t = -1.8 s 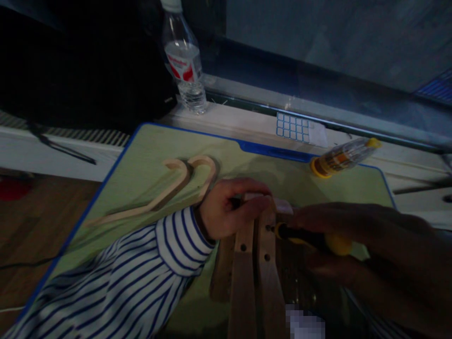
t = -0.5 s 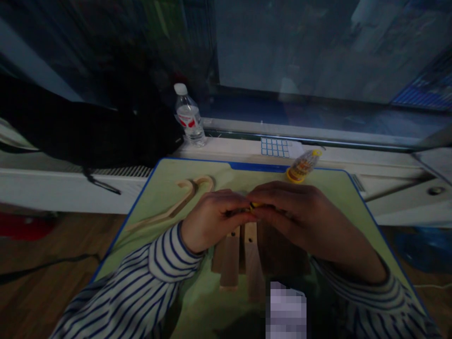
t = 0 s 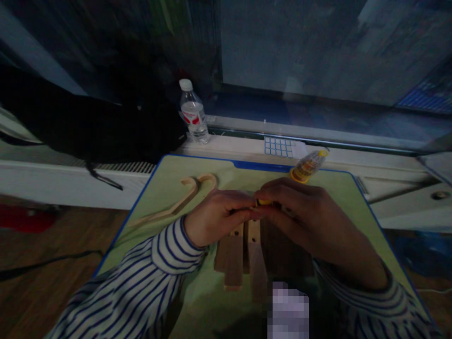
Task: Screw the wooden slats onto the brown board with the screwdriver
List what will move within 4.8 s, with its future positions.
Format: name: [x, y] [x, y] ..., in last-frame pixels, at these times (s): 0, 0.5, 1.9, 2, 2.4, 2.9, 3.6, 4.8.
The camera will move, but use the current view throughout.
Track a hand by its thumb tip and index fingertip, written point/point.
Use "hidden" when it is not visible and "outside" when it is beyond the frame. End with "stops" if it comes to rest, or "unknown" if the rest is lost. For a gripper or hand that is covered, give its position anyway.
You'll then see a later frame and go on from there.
right hand: [262, 213]/[255, 203] [275, 215]/[257, 194] [271, 216]/[256, 200] [271, 217]/[255, 207] [266, 216]/[261, 208] [265, 213]/[260, 205] [268, 216]/[254, 203] [269, 220]/[252, 198]

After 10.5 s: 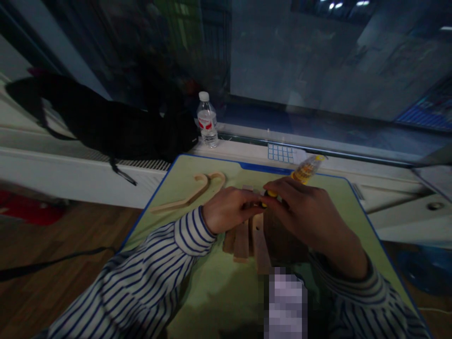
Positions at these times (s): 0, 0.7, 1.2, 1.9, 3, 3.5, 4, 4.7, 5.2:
right hand: [266, 201]/[265, 194] [274, 201]/[262, 190] [269, 203]/[266, 197] [273, 203]/[259, 190] [269, 204]/[257, 186] [267, 200]/[264, 192] stops

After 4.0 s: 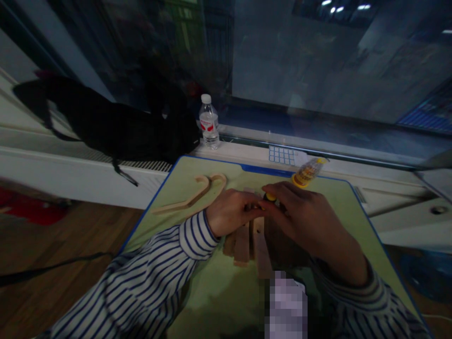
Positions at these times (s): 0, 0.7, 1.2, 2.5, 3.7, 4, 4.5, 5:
left hand: [267, 212]/[264, 209] [263, 212]/[268, 214] [268, 212]/[266, 209] [267, 213]/[267, 208] [259, 260]/[257, 247] [272, 295]/[275, 264] [270, 294]/[271, 270] [270, 291]/[271, 271]
right hand: [266, 207]/[263, 194] [269, 204]/[264, 195] [267, 204]/[263, 194] [268, 203]/[263, 194] [269, 205]/[263, 196] [266, 209]/[258, 197] [274, 211]/[259, 194] [274, 215]/[262, 201]

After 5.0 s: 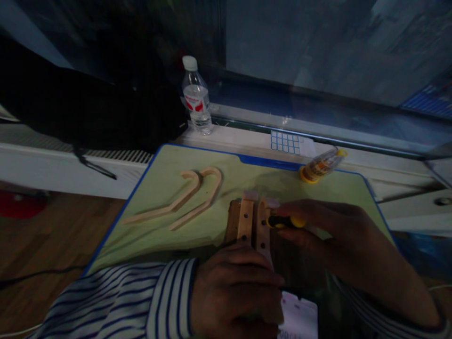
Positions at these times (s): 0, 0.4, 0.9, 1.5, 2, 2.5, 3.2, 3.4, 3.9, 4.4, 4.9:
yellow and black screwdriver: [285, 221] [283, 217] [281, 215] [280, 216] [283, 214] [275, 220] [276, 212] stops
left hand: [283, 338]/[282, 306] [281, 333]/[283, 304] outside/[282, 281] [274, 326]/[282, 284] outside/[282, 285] outside/[281, 284] [261, 329]/[277, 271] [250, 221]/[255, 217] [268, 222]/[267, 211] [275, 225]/[272, 216] [276, 225]/[273, 216]
right hand: [288, 234]/[273, 215] [284, 230]/[268, 212] [283, 231]/[264, 199] [283, 227]/[267, 210] [280, 226]/[271, 206] [284, 232]/[261, 207] [279, 232]/[266, 193] [284, 228]/[267, 192] [282, 228]/[261, 203] [283, 230]/[265, 213] [280, 230]/[269, 213]

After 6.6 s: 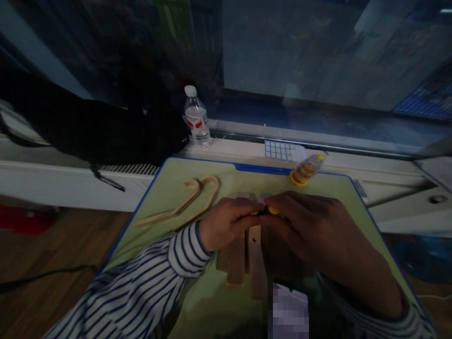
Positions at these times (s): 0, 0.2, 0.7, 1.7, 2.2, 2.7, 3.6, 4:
right hand: [268, 218]/[267, 211] [267, 220]/[266, 211] [273, 222]/[257, 206] [265, 217]/[259, 207] [276, 218]/[258, 206] [274, 220]/[263, 209] [266, 224]/[252, 209] [264, 223]/[259, 213]

